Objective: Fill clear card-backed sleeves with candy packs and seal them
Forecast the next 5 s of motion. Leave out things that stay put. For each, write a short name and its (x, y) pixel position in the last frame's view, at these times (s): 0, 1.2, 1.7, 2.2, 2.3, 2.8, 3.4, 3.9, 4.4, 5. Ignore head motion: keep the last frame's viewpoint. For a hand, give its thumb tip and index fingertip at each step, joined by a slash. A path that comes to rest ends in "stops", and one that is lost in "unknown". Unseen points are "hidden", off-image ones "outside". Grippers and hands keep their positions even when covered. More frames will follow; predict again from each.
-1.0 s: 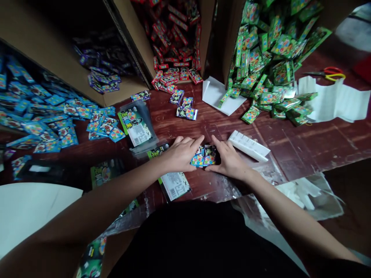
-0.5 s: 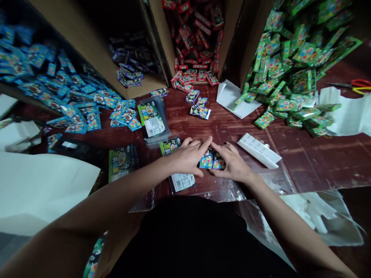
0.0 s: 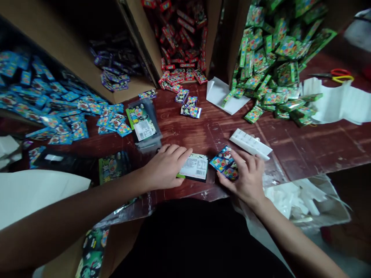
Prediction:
clear sleeve with green and black card: (184, 165) (186, 161) (187, 156) (189, 154) (189, 154) (189, 154) (189, 154) (189, 154) (191, 160) (192, 164)
blue candy pack: (221, 160) (204, 160) hidden hidden hidden hidden hidden hidden hidden hidden
purple candy pack: (231, 170) (212, 160) hidden hidden hidden hidden hidden hidden hidden hidden
red candy pack: hidden hidden hidden (177, 82) (177, 81) (228, 152) (238, 157) (237, 167) (231, 156) (220, 167)
green candy pack: (253, 114) (253, 114) (253, 114) (253, 111) (253, 110) (259, 129) (255, 173) (250, 172) (240, 165) (228, 171)
left hand: (184, 177)/(194, 151) (188, 172)/(196, 147) (197, 167)/(199, 143) (183, 78)/(179, 71) (182, 78)/(180, 67) (233, 163)/(230, 134) (249, 171)/(225, 155) (235, 177)/(247, 150) (202, 174)/(207, 148) (202, 179)/(211, 156)
right hand: (222, 174)/(231, 152) (214, 172)/(208, 152) (212, 157)/(211, 149) (250, 119)/(259, 103) (246, 118)/(255, 101) (249, 140)/(257, 117) (249, 185)/(262, 156) (241, 186)/(256, 150) (231, 171)/(239, 146) (230, 187)/(228, 156)

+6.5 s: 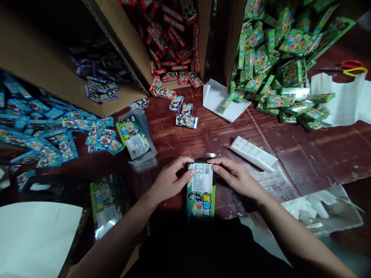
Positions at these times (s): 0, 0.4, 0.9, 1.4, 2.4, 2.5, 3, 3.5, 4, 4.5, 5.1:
clear sleeve with green and black card: (201, 191) (198, 187) (194, 190) (195, 188) (229, 184) (228, 184) (215, 188) (202, 191) (200, 170) (203, 206) (205, 212)
left hand: (193, 172)/(194, 163) (189, 161)/(189, 151) (191, 162)/(191, 162) (190, 163)/(193, 162) (239, 163)/(244, 163) (238, 163)/(242, 163) (219, 169)/(220, 163) (206, 169)/(201, 162) (186, 183)/(181, 170) (194, 179)/(193, 176) (198, 176)/(199, 177)
right hand: (214, 170)/(207, 163) (212, 167)/(209, 162) (205, 163)/(205, 164) (206, 159)/(205, 161) (259, 146)/(257, 148) (268, 147)/(266, 148) (228, 167)/(225, 143) (216, 167)/(221, 140) (224, 155)/(238, 137) (217, 180)/(221, 158) (215, 177)/(224, 148)

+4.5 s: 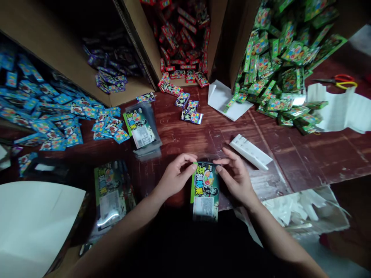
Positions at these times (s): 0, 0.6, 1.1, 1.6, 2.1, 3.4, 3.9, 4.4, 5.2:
clear sleeve with green and black card: (205, 191) (208, 195) (208, 193) (200, 200) (101, 198) (91, 197) stops
clear sleeve with green and black card: (139, 127) (139, 127) (139, 127) (139, 127) (139, 127) (185, 190) (186, 170) (183, 164) (183, 164)
purple candy pack: (192, 117) (192, 117) (192, 117) (192, 117) (192, 117) (192, 117) (192, 117) (187, 118) (204, 136)
left hand: (197, 168)/(197, 165) (202, 164)/(203, 165) (205, 170)/(205, 168) (202, 172)/(204, 169) (131, 212)/(106, 192) (194, 196)/(198, 179) (184, 161)/(185, 160) (122, 118)/(122, 106) (149, 136)/(146, 111)
right hand: (219, 169)/(224, 150) (219, 165)/(228, 140) (230, 165)/(227, 152) (211, 174)/(209, 168) (99, 163)/(100, 164) (199, 175)/(202, 175) (189, 163)/(191, 167) (200, 125)/(181, 122) (203, 148)/(197, 117)

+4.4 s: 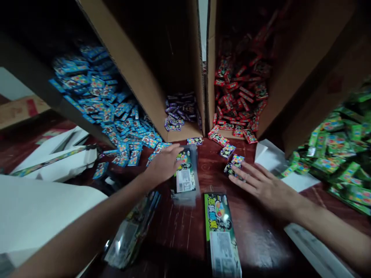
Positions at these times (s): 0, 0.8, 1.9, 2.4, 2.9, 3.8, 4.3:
blue candy pack: hidden (196, 171) (247, 200) stops
purple candy pack: (234, 171) (250, 198) (258, 207) stops
red candy pack: (220, 139) (220, 139) (224, 136) (226, 138) (229, 140) (292, 217) (287, 219)
green candy pack: (284, 173) (284, 173) hidden (288, 196) (280, 215) (306, 231) (305, 230)
folded white sticker sheet: (319, 251) (319, 251) (319, 251) (319, 251) (353, 258) outside outside
left hand: (181, 160)/(183, 149) (196, 183)/(201, 159) (233, 138)/(222, 131) (235, 142)/(222, 134) (235, 148)/(230, 139) (295, 237)/(304, 202) (227, 238)/(262, 207)
right hand: (252, 189)/(231, 179) (249, 218)/(247, 176) (251, 146)/(246, 141) (301, 194)/(302, 177) (359, 275)/outside (314, 258)/(325, 220) (287, 247)/(292, 198)

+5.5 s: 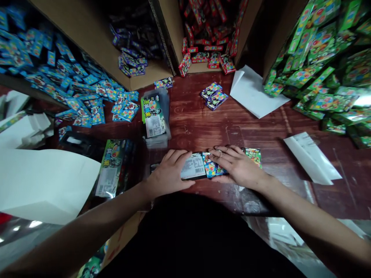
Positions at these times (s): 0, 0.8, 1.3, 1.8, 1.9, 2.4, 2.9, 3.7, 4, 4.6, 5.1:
clear sleeve with green and black card: (180, 168) (185, 168) (183, 166) (183, 170) (183, 169) (181, 170) (182, 171) (190, 167) (193, 169) (195, 163) (199, 162)
purple candy pack: (221, 164) (222, 167) (225, 167) (231, 176) (228, 175) (228, 175) (227, 171) (221, 167) hidden hidden hidden
red candy pack: hidden (235, 168) (239, 170) hidden hidden hidden hidden (242, 173) (231, 173) (228, 160) hidden
green candy pack: (253, 158) (253, 161) (259, 163) (259, 161) (259, 161) (259, 161) (256, 160) (257, 171) (242, 172) (239, 168) (228, 149)
left hand: (193, 181)/(194, 153) (200, 180)/(206, 153) (201, 181)/(204, 149) (201, 183)/(209, 153) (201, 183)/(208, 154) (198, 183)/(205, 154) (197, 185)/(204, 155) (206, 182)/(213, 153) (211, 185)/(221, 155) (212, 178)/(216, 149) (220, 169)/(214, 142)
right hand: (213, 180)/(208, 159) (225, 181)/(219, 159) (230, 183)/(226, 161) (223, 164)/(218, 151) (217, 160)/(214, 151) (213, 156)/(212, 157) (230, 186)/(221, 159) (256, 195)/(246, 157) (234, 186)/(225, 163) (236, 192)/(232, 151) (233, 166)/(229, 152)

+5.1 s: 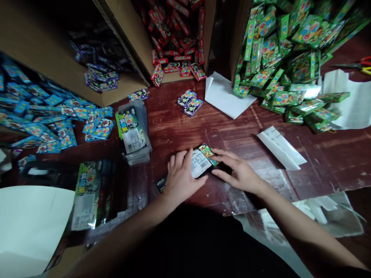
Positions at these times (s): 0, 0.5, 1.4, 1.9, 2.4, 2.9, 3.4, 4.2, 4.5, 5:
clear sleeve with green and black card: (187, 169) (200, 165) (195, 183) (197, 181) (235, 184) (240, 176) (207, 177) (194, 182) (182, 146) (196, 185)
folded white sticker sheet: (282, 148) (282, 148) (282, 148) (282, 148) (287, 145) (286, 142) (280, 147) stops
left hand: (205, 175)/(195, 149) (198, 148)/(193, 131) (194, 154)/(193, 154) (193, 159)/(192, 155) (259, 163)/(264, 162) (258, 157)/(263, 156) (210, 161)/(206, 152) (196, 161)/(191, 149) (159, 148)/(145, 132) (191, 174)/(188, 151)
right hand: (215, 170)/(209, 157) (213, 147)/(222, 128) (205, 154)/(207, 153) (213, 163)/(209, 157) (282, 125)/(280, 123) (305, 121)/(300, 122) (220, 149)/(211, 131) (204, 155)/(203, 128) (218, 156)/(240, 133) (204, 163)/(221, 134)

